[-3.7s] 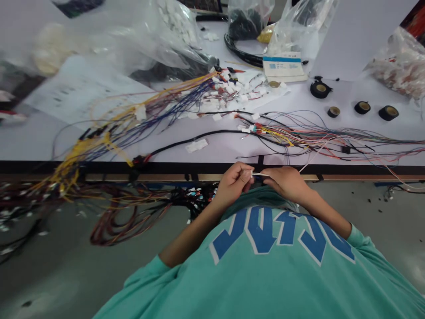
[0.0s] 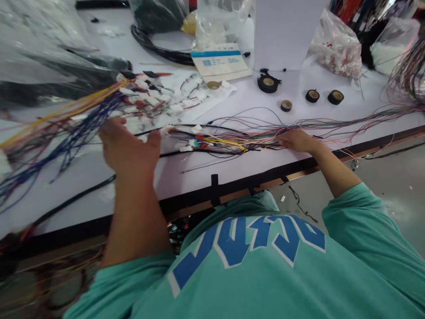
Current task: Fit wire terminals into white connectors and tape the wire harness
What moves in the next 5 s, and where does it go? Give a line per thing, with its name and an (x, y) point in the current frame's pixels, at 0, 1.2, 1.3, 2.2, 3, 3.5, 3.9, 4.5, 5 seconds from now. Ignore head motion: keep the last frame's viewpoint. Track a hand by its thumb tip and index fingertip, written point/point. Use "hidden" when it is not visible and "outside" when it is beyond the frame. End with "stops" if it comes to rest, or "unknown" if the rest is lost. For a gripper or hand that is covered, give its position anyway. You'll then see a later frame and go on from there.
left hand: (161, 130)/(144, 117) (264, 146)/(263, 146) (264, 147)/(264, 147) (273, 158)/(273, 160) (273, 146)/(269, 145) (271, 143)/(269, 145) (272, 143)/(272, 145) (268, 144)/(273, 146) (267, 143)/(272, 145)
right hand: (280, 142)/(281, 147) (276, 138)/(273, 138) (276, 138)/(273, 138) (278, 145)/(275, 148) (278, 145)/(275, 147) (277, 143)/(272, 143) stops

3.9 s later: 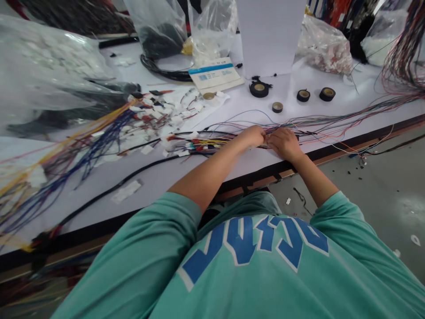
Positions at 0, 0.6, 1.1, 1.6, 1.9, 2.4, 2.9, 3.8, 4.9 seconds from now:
small white connector with wires: (165, 136) (165, 136) (165, 136) (165, 136) (165, 136) (165, 136) (165, 136) (165, 136) (164, 153)
thin blue wire: (212, 160) (212, 160) (212, 160) (212, 160) (212, 160) (275, 151) (285, 145) (238, 165) (207, 154)
left hand: (265, 143)/(266, 145) (261, 144)/(266, 146) (261, 143)/(265, 144) (266, 143)/(267, 145) (270, 143)/(271, 144) (283, 165)/(277, 169) (297, 152)/(298, 152) (190, 191)/(197, 196) (169, 158)/(176, 155)
right hand: (266, 141)/(265, 144) (267, 141)/(266, 143) (268, 144)/(265, 144) (273, 144)/(274, 145) (274, 144)/(270, 144) (276, 142)/(269, 143) unknown

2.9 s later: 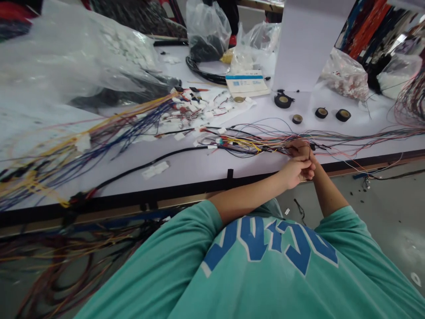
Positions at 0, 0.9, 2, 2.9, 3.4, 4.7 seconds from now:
small white connector with wires: (198, 128) (198, 128) (200, 144) (205, 153) (205, 153) (209, 155)
thin blue wire: (309, 152) (257, 166) (239, 152) (238, 164) (240, 165) (244, 165)
left hand: (312, 163)/(314, 163) (212, 181)/(215, 187) (202, 148)/(205, 147) (208, 156)/(211, 153) (209, 157)/(211, 154) (214, 160)/(214, 157)

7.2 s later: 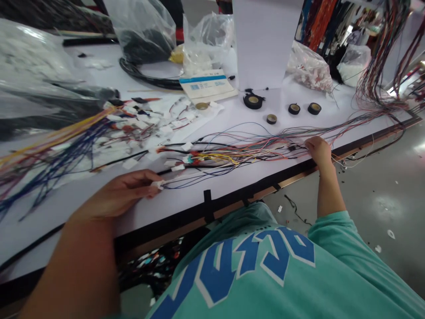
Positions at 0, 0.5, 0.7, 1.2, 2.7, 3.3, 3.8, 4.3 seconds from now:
thin gray wire: hidden hidden hidden (262, 127) (262, 127) (264, 127) (281, 119) (275, 128)
right hand: (307, 144)/(302, 144) (300, 145)/(298, 144) (293, 143)/(290, 142) (297, 141)/(294, 142) (298, 143)/(293, 142) (294, 143)/(288, 142) (303, 131)/(303, 127) (300, 139)/(293, 137)

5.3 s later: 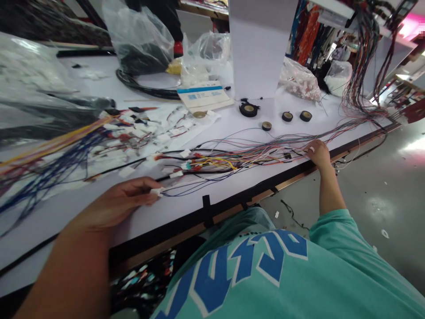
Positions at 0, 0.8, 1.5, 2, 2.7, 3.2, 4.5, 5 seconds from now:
small white connector with wires: (157, 192) (157, 191) (158, 192) (158, 190) (161, 190) (162, 191) (160, 190) (165, 186)
thin blue wire: (198, 188) (197, 190) (199, 188) (198, 187) (195, 188) (195, 190) (184, 199) (185, 196)
thin gray wire: (286, 144) (319, 106) (302, 151) (275, 141) (232, 157) (210, 160) (191, 180) (193, 179)
left hand: (161, 198)/(158, 189) (159, 195)/(160, 191) (162, 194)/(161, 189) (168, 196)/(162, 189) (165, 197)/(164, 189) (167, 198)/(167, 190) (156, 199)/(165, 186) (163, 193)/(169, 181)
right hand: (310, 150)/(304, 149) (328, 122)/(323, 119) (318, 147)/(318, 147) (286, 143)/(285, 145) (233, 166)/(231, 166) (208, 163)/(203, 166) (188, 185)/(189, 190) (191, 182)/(191, 188)

